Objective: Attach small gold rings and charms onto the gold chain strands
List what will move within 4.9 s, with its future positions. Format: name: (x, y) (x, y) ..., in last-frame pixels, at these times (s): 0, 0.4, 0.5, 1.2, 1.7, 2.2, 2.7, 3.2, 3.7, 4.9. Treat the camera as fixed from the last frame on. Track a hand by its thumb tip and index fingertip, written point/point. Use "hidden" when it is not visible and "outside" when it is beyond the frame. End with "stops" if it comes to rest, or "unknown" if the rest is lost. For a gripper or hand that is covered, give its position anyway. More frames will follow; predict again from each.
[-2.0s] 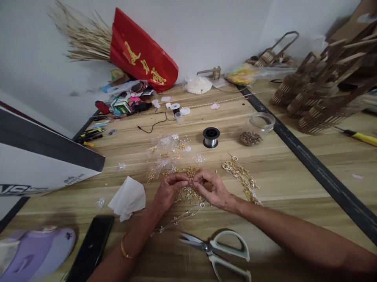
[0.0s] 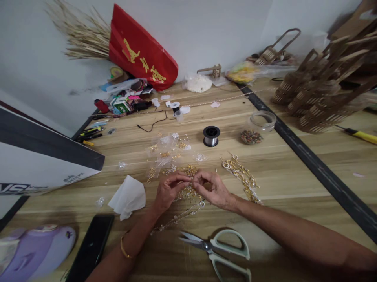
small gold ring and charm piece: (192, 181) (192, 181) (192, 181) (191, 182) (189, 183) (188, 184) (188, 187) (187, 190) (185, 186) hidden
left hand: (190, 183)/(191, 182) (191, 184)/(193, 183) (191, 184)/(193, 183) (191, 185)/(192, 183) (189, 185)/(187, 184) (189, 186)/(186, 185) (188, 187)/(186, 186) (189, 189)/(187, 189) (185, 186)/(185, 186) (180, 195)/(179, 194)
right hand: (194, 185)/(195, 187) (194, 185)/(195, 188) (194, 185)/(195, 188) (193, 185)/(194, 187) (191, 184)/(192, 187) (190, 187)/(190, 183) (189, 189)/(193, 189) (187, 193)/(189, 187) (184, 192)/(189, 190) (267, 110)/(261, 127)

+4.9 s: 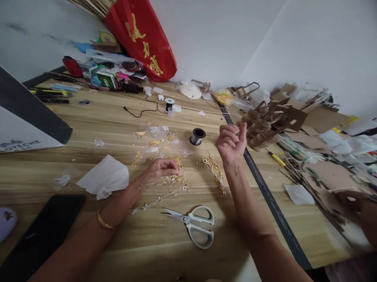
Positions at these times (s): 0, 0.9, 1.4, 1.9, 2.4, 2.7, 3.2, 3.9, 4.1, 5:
small gold ring and charm piece: hidden hidden hidden hidden hidden (192, 175) (188, 174) (184, 178) (184, 180) (189, 171)
left hand: (179, 172)/(175, 173) (199, 195)/(198, 196) (234, 199)/(230, 197) (229, 210)/(233, 214) (213, 188)/(212, 191) (191, 176)/(192, 178) (186, 174)/(186, 175) (182, 179)/(182, 182) (181, 183)/(180, 187) (187, 172)/(185, 173)
right hand: (246, 125)/(242, 134) (267, 124)/(256, 136) (262, 123)/(250, 134) (275, 121)/(257, 133) (228, 136)/(226, 145) (202, 163)/(199, 161) (189, 177)/(188, 175) (205, 168)/(204, 171) (201, 171)/(201, 174) (193, 174)/(191, 176)

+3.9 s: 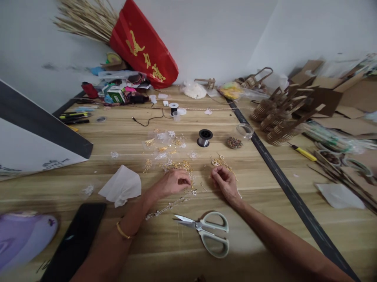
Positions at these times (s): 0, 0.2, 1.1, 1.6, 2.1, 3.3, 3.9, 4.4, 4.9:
small gold ring and charm piece: (192, 184) (192, 185) (196, 177) stops
left hand: (190, 185)/(190, 187) (189, 189)/(189, 193) (194, 178)/(193, 179) (195, 179)/(193, 176) (195, 180)/(193, 177) (195, 180)/(193, 179) stops
right hand: (212, 172)/(213, 175) (209, 175)/(210, 178) (200, 179)/(199, 182) (201, 180)/(199, 182) (200, 181)/(199, 183) (199, 181)/(199, 184) stops

